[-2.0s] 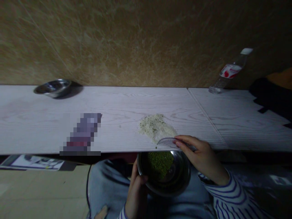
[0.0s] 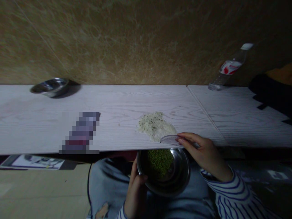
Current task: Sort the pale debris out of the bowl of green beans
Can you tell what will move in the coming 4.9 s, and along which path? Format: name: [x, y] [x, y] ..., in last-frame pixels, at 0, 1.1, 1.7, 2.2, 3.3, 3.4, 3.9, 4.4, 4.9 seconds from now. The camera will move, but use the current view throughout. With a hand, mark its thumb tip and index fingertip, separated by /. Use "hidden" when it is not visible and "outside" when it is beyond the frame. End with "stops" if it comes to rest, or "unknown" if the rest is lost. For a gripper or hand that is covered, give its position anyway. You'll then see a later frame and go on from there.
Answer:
clear plastic protractor: [171, 141] [169, 144] [162, 138] [163, 136] [161, 137] [162, 137] [163, 135] [160, 137] [159, 137]
right hand: [179, 139]/[175, 136] [178, 143]/[173, 139] [170, 137]/[166, 134] [170, 136]/[167, 132] [169, 137]/[165, 132] [169, 137]/[166, 133] [170, 135]/[167, 131] [168, 137]/[165, 133] [167, 137]/[164, 133]

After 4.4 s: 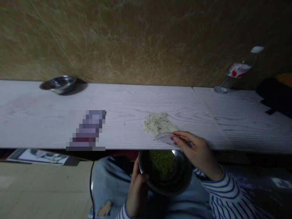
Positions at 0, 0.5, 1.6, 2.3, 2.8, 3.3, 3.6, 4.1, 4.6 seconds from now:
steel bowl of green beans: [166, 169] [165, 169] [159, 168] [159, 168] [161, 168] stops
clear plastic protractor: [166, 138] [164, 138] [159, 138] [171, 126] [170, 131] [169, 135] [170, 141] [168, 139] [166, 141]
right hand: [174, 138]/[170, 134] [173, 138]/[170, 134] [168, 140]/[163, 135] [178, 127]/[175, 123] [178, 132]/[174, 128] [176, 136]/[173, 132] [178, 141]/[174, 137] [176, 140]/[173, 136] [175, 141]/[171, 137]

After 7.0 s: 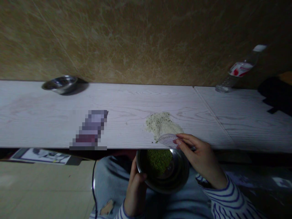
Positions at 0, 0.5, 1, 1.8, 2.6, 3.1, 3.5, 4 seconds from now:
steel bowl of green beans: [162, 167] [162, 167] [162, 167] [161, 167] [159, 167] [159, 167] [160, 166] [155, 169]
clear plastic protractor: [169, 139] [167, 142] [168, 140] [168, 137] [167, 138] [169, 135] [166, 136] [161, 141]
left hand: [145, 171]/[142, 151] [144, 171]/[141, 151] [144, 171]/[140, 150] [143, 171]/[140, 151] [141, 171]/[138, 151] [141, 171]/[139, 151] [142, 171]/[139, 151] [137, 175]/[134, 154]
right hand: [176, 140]/[173, 136] [177, 142]/[173, 138] [175, 140]/[172, 136] [176, 137]/[173, 134] [174, 138]/[171, 134] [176, 135]/[173, 131] [174, 137]/[171, 133] [170, 140]/[165, 137]

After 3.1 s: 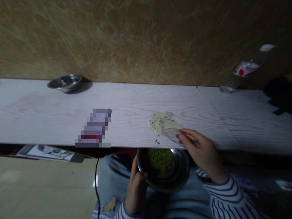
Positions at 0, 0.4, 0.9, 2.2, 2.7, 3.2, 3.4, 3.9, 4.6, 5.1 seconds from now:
steel bowl of green beans: [163, 166] [163, 166] [158, 168] [161, 176] [169, 175] [172, 171] [172, 171] [170, 170] stops
clear plastic protractor: [172, 134] [170, 136] [165, 141] [184, 144] [202, 138] [196, 133] [188, 131] [193, 123] [180, 128] [186, 131]
left hand: [145, 169]/[142, 150] [145, 170]/[142, 150] [141, 173]/[138, 152] [144, 184]/[142, 165] [149, 173]/[147, 156] [154, 170]/[152, 154] [154, 170]/[152, 154] [152, 168]/[150, 154] stops
right hand: [180, 135]/[177, 131] [178, 137]/[175, 133] [174, 140]/[169, 136] [197, 148]/[191, 141] [214, 143]/[209, 136] [206, 136]/[201, 130] [198, 132]/[191, 127] [200, 125]/[196, 120] [189, 130]/[183, 125] [196, 133]/[191, 128]

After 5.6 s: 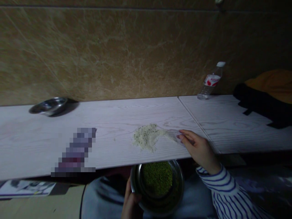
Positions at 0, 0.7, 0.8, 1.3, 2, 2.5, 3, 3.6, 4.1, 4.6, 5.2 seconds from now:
clear plastic protractor: [174, 135] [169, 128] [166, 128] [162, 132] [159, 137] [158, 141] [168, 144] [167, 149] [168, 151] [166, 147] [170, 148]
right hand: [179, 136]/[176, 132] [175, 129]/[171, 125] [172, 128]/[168, 124] [168, 131]/[165, 128] [164, 136]/[161, 132] [163, 141]/[160, 136] [175, 143]/[172, 139] [175, 148]/[171, 143] [177, 151]/[173, 147] [172, 147]/[168, 142] [178, 148]/[173, 144]

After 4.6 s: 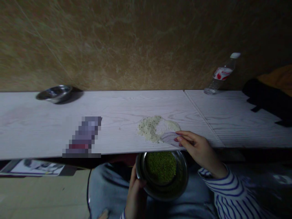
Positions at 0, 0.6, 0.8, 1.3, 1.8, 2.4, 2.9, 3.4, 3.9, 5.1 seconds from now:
clear plastic protractor: [170, 138] [175, 139] [172, 142] [172, 141] [165, 144] [161, 141] [162, 136] [162, 136] [163, 142] [167, 140]
right hand: [177, 138]/[173, 134] [183, 139]/[178, 135] [181, 141]/[176, 137] [179, 141]/[174, 137] [173, 143]/[168, 140] [168, 141]/[163, 137] [170, 136]/[166, 132] [168, 135]/[164, 131] [170, 140]/[165, 136] [175, 139]/[170, 135]

